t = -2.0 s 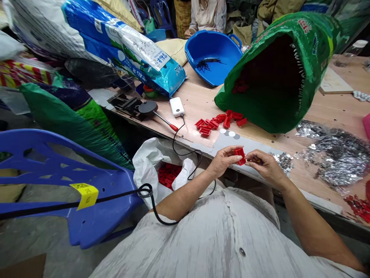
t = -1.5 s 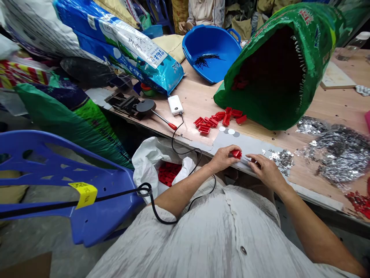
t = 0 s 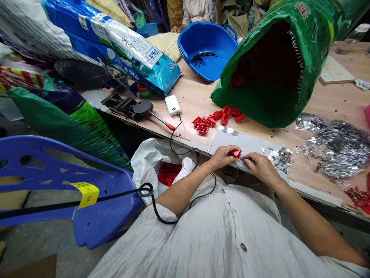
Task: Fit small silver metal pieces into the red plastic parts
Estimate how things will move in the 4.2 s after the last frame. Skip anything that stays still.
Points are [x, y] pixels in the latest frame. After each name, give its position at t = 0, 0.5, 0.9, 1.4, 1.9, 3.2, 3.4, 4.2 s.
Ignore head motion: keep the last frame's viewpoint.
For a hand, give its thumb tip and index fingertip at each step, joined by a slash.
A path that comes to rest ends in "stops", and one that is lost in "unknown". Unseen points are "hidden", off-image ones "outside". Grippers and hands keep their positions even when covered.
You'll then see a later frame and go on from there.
red plastic part: [236, 154] [234, 152] [238, 158] [239, 158] [241, 159] hidden hidden hidden
red plastic part: [239, 118] [239, 118] [239, 118] [239, 118] [239, 118] [239, 118] [239, 118] [239, 134]
small thin metal hand tool: [245, 160] [251, 156] [248, 158] [249, 158] [251, 157] hidden hidden [303, 165]
left hand: [240, 160]/[241, 153] [238, 152]/[235, 147] [236, 151]/[240, 153] [236, 152]/[241, 154] [237, 152]/[241, 155] [216, 142]/[217, 135] [233, 124]/[234, 116] [236, 137]/[237, 138]
right hand: [246, 160]/[242, 160] [252, 157]/[247, 151] [246, 163]/[241, 152] [247, 164]/[242, 152] [250, 158]/[243, 156] [272, 157]/[266, 153] unknown

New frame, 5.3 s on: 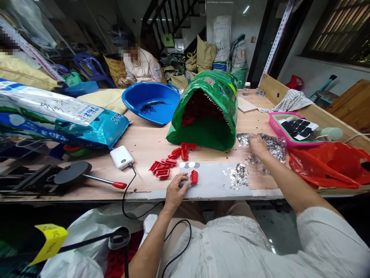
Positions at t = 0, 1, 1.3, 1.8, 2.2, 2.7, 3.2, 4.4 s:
small clear bag of metal pieces: [245, 140] [247, 135] [246, 141] [201, 194] [197, 195] [195, 192] [194, 191] [197, 189]
left hand: [190, 181]/[188, 181] [189, 181]/[188, 181] [189, 179]/[188, 177] [192, 179]/[213, 181] [190, 182]/[202, 181] [188, 180]/[198, 177] [188, 180]/[196, 174] [190, 182]/[194, 175]
right hand: [251, 144]/[249, 143] [244, 138]/[252, 126] [243, 147]/[247, 131] [217, 193]/[204, 179] [208, 198]/[197, 185] [206, 196]/[193, 185] [205, 187]/[197, 182] [209, 181]/[200, 178]

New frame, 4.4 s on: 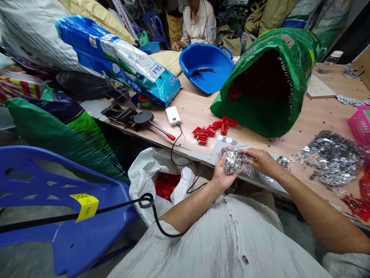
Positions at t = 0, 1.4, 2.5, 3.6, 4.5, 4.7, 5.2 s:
small clear bag of metal pieces: [234, 161] [234, 162] [225, 159] [235, 159] [261, 166] [288, 163] [315, 129]
small thin metal hand tool: hidden [261, 151] [260, 155] [276, 151] [274, 160] [304, 153] hidden
left hand: [227, 153]/[232, 149] [227, 155]/[231, 151] [218, 152]/[224, 147] [228, 153]/[237, 147] [253, 169]/[254, 160] [250, 169]/[255, 161] [221, 161]/[221, 153]
right hand: [244, 159]/[237, 153] [249, 154]/[246, 151] [254, 155]/[251, 154] [259, 155]/[256, 143] [265, 160]/[260, 157] [288, 151]/[284, 152] [330, 116]/[332, 120]

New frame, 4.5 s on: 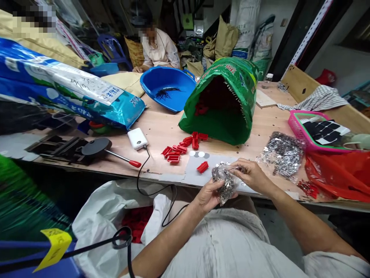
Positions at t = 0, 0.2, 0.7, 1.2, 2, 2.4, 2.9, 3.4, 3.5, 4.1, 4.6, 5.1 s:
red plastic part: [202, 167] [202, 167] [202, 167] [203, 168] [209, 177] [210, 176] [212, 183] [213, 186] [213, 186] [215, 188] [217, 196] [212, 192]
small clear bag of metal pieces: [224, 180] [240, 175] [267, 133] [263, 141] stops
small thin metal hand tool: [239, 168] [259, 157] hidden hidden [241, 166] [247, 158] [226, 181] [225, 184] [225, 184] [229, 185] stops
left hand: [224, 181]/[225, 171] [222, 182]/[226, 172] [193, 181]/[194, 172] [205, 172]/[203, 167] [210, 181]/[204, 169] [209, 178]/[207, 168] [220, 190]/[213, 178] [221, 191]/[217, 182] [221, 192]/[217, 182] [222, 195]/[217, 185] [224, 204]/[218, 191] [214, 200]/[207, 188]
right hand: [231, 171]/[228, 168] [247, 158]/[246, 159] [274, 122]/[276, 124] [276, 151]/[277, 147] [237, 166]/[237, 166] [244, 160]/[245, 160] [226, 183]/[222, 182] [222, 185]/[218, 185] [222, 185]/[217, 185] [221, 185]/[224, 183] [222, 194]/[224, 188] [220, 192]/[219, 187]

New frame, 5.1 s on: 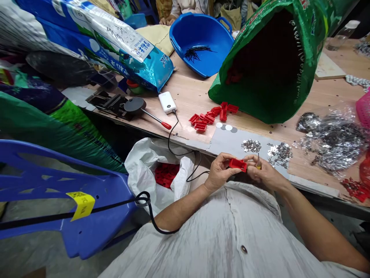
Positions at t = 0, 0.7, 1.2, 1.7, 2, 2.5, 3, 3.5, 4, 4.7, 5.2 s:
red plastic part: [238, 164] [230, 156] [230, 155] [234, 154] [233, 154] [234, 155] [238, 154] [240, 156] [236, 153] stops
small thin metal hand tool: [258, 161] [250, 149] [252, 148] [251, 149] [253, 150] [252, 157] [251, 157] [249, 156] [247, 155] [244, 158] [243, 158]
left hand: [241, 171]/[234, 160] [235, 161]/[229, 151] [235, 160]/[229, 150] [239, 159]/[233, 148] [238, 159]/[233, 149] [239, 159]/[234, 147] [240, 158]/[240, 145] [243, 159]/[244, 147] [242, 162]/[241, 150] [241, 160]/[245, 150] [241, 160]/[242, 152]
right hand: [246, 166]/[245, 162] [247, 150]/[247, 149] [250, 149]/[248, 148] [251, 150]/[246, 148] [253, 150]/[249, 149] [251, 157]/[249, 156] [246, 158]/[245, 159] [246, 165]/[243, 165] [251, 160]/[244, 154] [248, 160]/[243, 159] [245, 160]/[242, 158]

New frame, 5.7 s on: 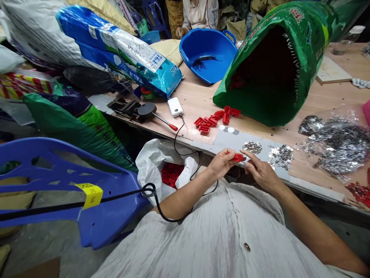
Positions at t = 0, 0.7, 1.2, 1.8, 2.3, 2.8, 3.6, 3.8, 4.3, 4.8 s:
red plastic part: [237, 158] [229, 161] hidden hidden hidden hidden hidden hidden hidden hidden
red plastic part: hidden hidden hidden [204, 130] [214, 137] [234, 159] [239, 158] [240, 159] [242, 161] [241, 163]
small thin metal hand tool: [246, 159] [254, 151] hidden hidden hidden hidden hidden hidden hidden hidden
left hand: [236, 153]/[233, 157] [227, 157]/[223, 159] [174, 177]/[174, 166] [203, 135]/[205, 126] [216, 142]/[212, 133] [242, 168]/[238, 155] [241, 160]/[240, 150] [243, 161]/[242, 150] [246, 167]/[248, 153] [244, 168]/[240, 157]
right hand: [246, 164]/[241, 152] [256, 155]/[249, 152] [248, 157]/[249, 158] [252, 157]/[252, 157] [250, 155]/[249, 154] [240, 161]/[237, 161] [249, 166]/[247, 166] [250, 166]/[247, 166] [248, 171]/[245, 169] [273, 164]/[273, 164]

